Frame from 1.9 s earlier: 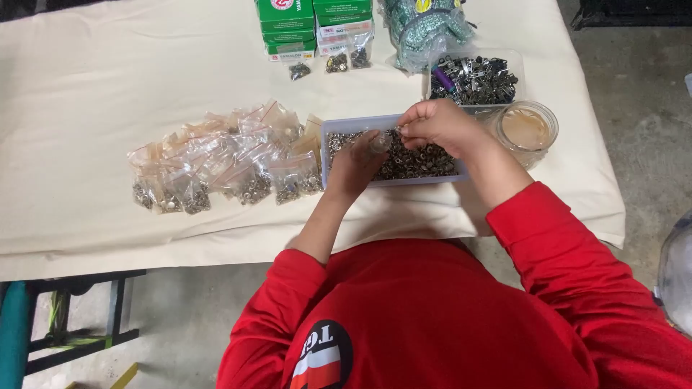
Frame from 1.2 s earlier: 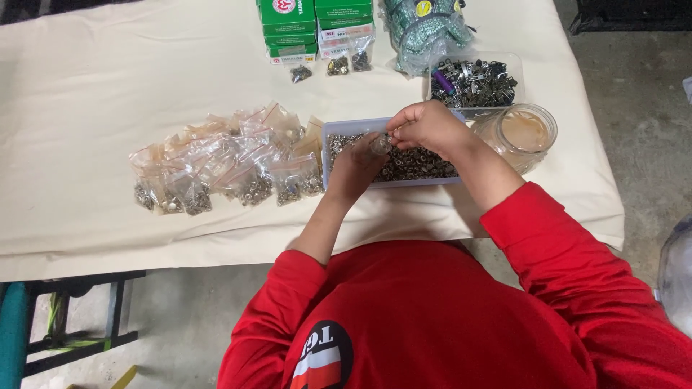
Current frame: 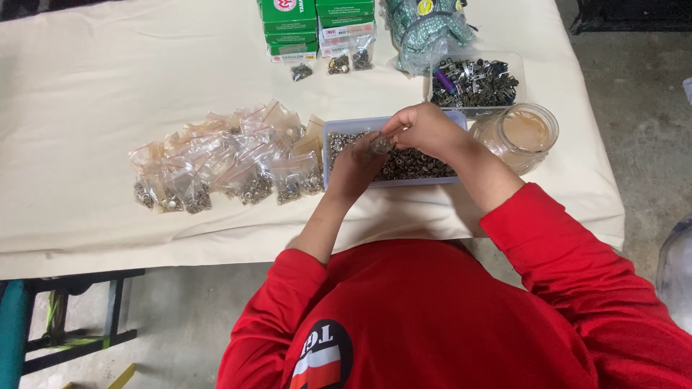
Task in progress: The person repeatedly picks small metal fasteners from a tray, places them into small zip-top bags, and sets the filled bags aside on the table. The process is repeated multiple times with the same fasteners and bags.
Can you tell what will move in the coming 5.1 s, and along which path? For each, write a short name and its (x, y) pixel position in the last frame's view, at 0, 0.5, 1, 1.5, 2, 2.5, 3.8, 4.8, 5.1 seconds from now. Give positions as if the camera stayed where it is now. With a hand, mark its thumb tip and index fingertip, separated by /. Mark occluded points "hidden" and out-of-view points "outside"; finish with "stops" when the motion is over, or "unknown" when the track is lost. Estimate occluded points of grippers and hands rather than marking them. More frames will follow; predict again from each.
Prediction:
small clear zip-top bag: (379, 145) (381, 144) (381, 144) (380, 145) (375, 149) (383, 147) (208, 191) (213, 187) (218, 183)
small clear zip-top bag: hidden hidden hidden hidden hidden hidden hidden (517, 130) (538, 118)
left hand: (393, 157)/(380, 135) (392, 154)/(380, 133) (392, 153)/(383, 131) (390, 156)/(382, 136) (387, 154)/(381, 133) (396, 161)/(389, 137) (211, 203)/(215, 195) (203, 206)/(164, 196) (218, 179)/(178, 168)
right hand: (401, 139)/(388, 130) (401, 137)/(388, 125) (398, 138)/(388, 129) (396, 137)/(379, 129) (405, 140)/(381, 141) (386, 131)/(389, 135) (481, 175)/(472, 162) (522, 138)/(527, 145) (562, 115)/(560, 122)

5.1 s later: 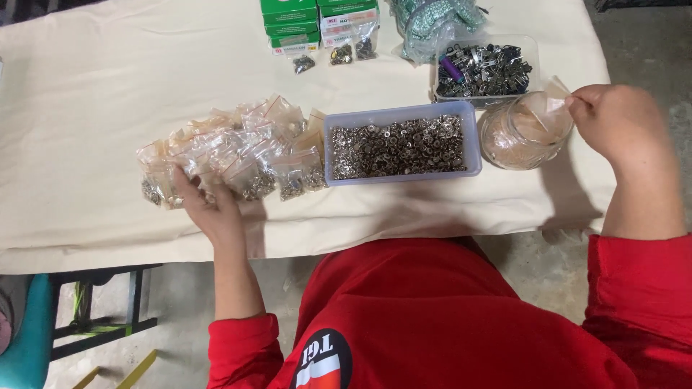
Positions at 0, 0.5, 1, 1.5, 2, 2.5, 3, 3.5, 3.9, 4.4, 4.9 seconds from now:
small clear zip-top bag: (549, 106) (433, 148) (399, 179) (391, 185) (386, 223) (388, 216) (322, 126) (328, 122) (365, 132) (374, 140) (375, 140)
left hand: (213, 178)/(174, 167) (414, 216)/(395, 161) (382, 182)/(385, 180) (393, 189)/(383, 188) (397, 215)/(409, 201) (382, 233)/(391, 219) (336, 131)/(324, 104) (343, 128)/(325, 101) (379, 139)/(363, 112) (385, 152)/(373, 123) (385, 154)/(375, 125)
right hand: (576, 102)/(574, 109) (454, 152)/(451, 172) (426, 173)/(424, 160) (404, 195)/(391, 185) (404, 211)/(394, 207) (381, 219)/(400, 238) (364, 171)/(352, 165) (365, 170)/(358, 159) (408, 168)/(397, 143) (398, 144)/(395, 133) (414, 135)/(407, 124)

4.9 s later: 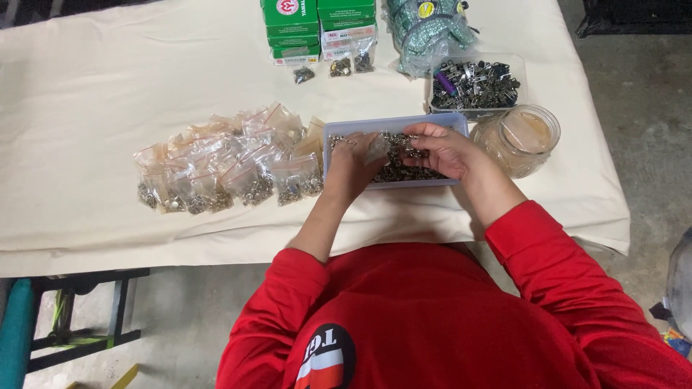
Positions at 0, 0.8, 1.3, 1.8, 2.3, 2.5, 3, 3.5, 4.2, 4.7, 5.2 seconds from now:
handful of small metal fasteners: (412, 147) (394, 135) (402, 134) (390, 140) (395, 137) (390, 137) (394, 136) (405, 134) (396, 139) stops
right hand: (412, 143)/(405, 132) (392, 139)/(386, 130) (399, 135)/(391, 124) (390, 134)/(385, 126) (400, 136)/(393, 127) (393, 138)/(386, 130) (398, 141)/(387, 128) (404, 136)/(396, 125) (395, 135)/(389, 127) (391, 141)/(383, 132) (395, 140)/(384, 131)

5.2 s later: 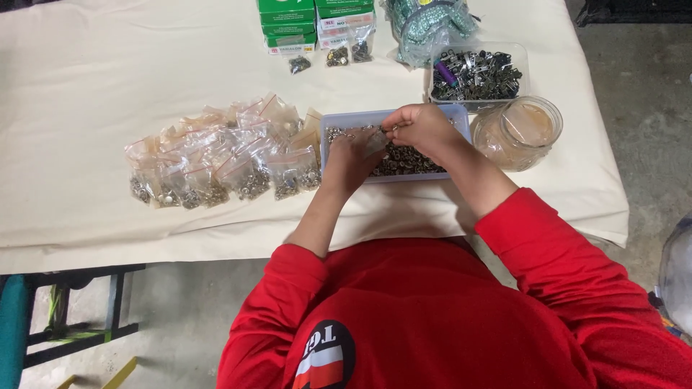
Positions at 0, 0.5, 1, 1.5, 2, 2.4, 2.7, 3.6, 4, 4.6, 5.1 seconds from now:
right hand: (395, 133)/(384, 124) (398, 130)/(390, 121) (395, 131)/(382, 121) (394, 129)/(376, 124) (392, 128)/(369, 118) (405, 168)/(394, 153) (407, 157)/(403, 150) (397, 127)/(393, 118) (390, 131)/(387, 124) (402, 129)/(392, 120) (398, 125)/(388, 119)

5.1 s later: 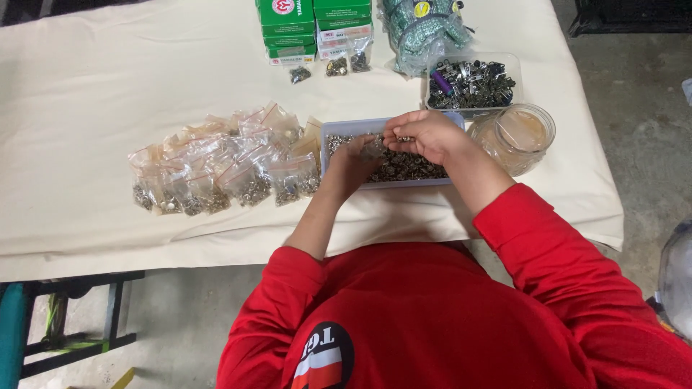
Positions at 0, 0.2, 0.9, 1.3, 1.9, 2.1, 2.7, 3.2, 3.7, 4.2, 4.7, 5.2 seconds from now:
handful of small metal fasteners: (401, 138) (409, 137) (397, 134) (387, 138) (394, 132) (392, 139) (385, 133) hidden hidden hidden hidden hidden
right hand: (395, 131)/(385, 125) (403, 131)/(394, 121) (401, 133)/(389, 123) (393, 139)/(380, 130) (395, 131)/(384, 121) (394, 138)/(380, 128) (387, 139)/(376, 129) (388, 136)/(375, 129) (395, 131)/(379, 127) (401, 154)/(398, 148) (387, 138)/(385, 131) (384, 140)/(382, 131)

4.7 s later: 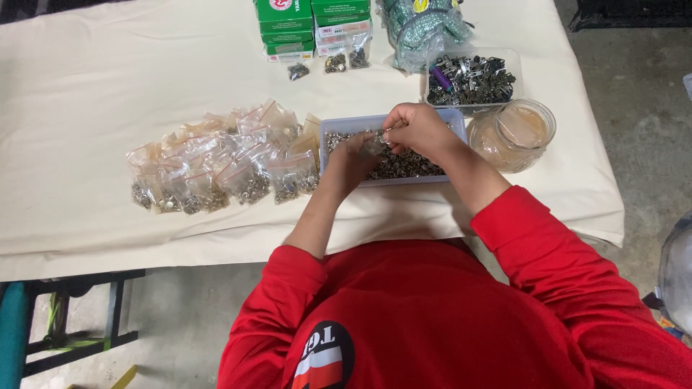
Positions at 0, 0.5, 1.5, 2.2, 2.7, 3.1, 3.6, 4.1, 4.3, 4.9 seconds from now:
small clear zip-top bag: (372, 145) (370, 145) (369, 145) (372, 147) (374, 149) (375, 153) (261, 174) (252, 193) (245, 188) (247, 186)
left hand: (380, 161)/(375, 136) (381, 159)/(376, 136) (383, 158)/(376, 137) (374, 161)/(373, 147) (389, 165)/(383, 136) (392, 163)/(392, 159) (279, 174)/(274, 166) (273, 209)/(269, 198) (255, 203)/(239, 192) (255, 205)/(221, 184)
right hand: (385, 137)/(384, 130) (383, 138)/(380, 129) (383, 138)/(378, 131) (389, 143)/(372, 142) (377, 133)/(378, 135) (377, 134)/(378, 140) (400, 158)/(393, 148) (417, 162)/(411, 157) (425, 165)/(420, 158) (551, 107)/(546, 103)

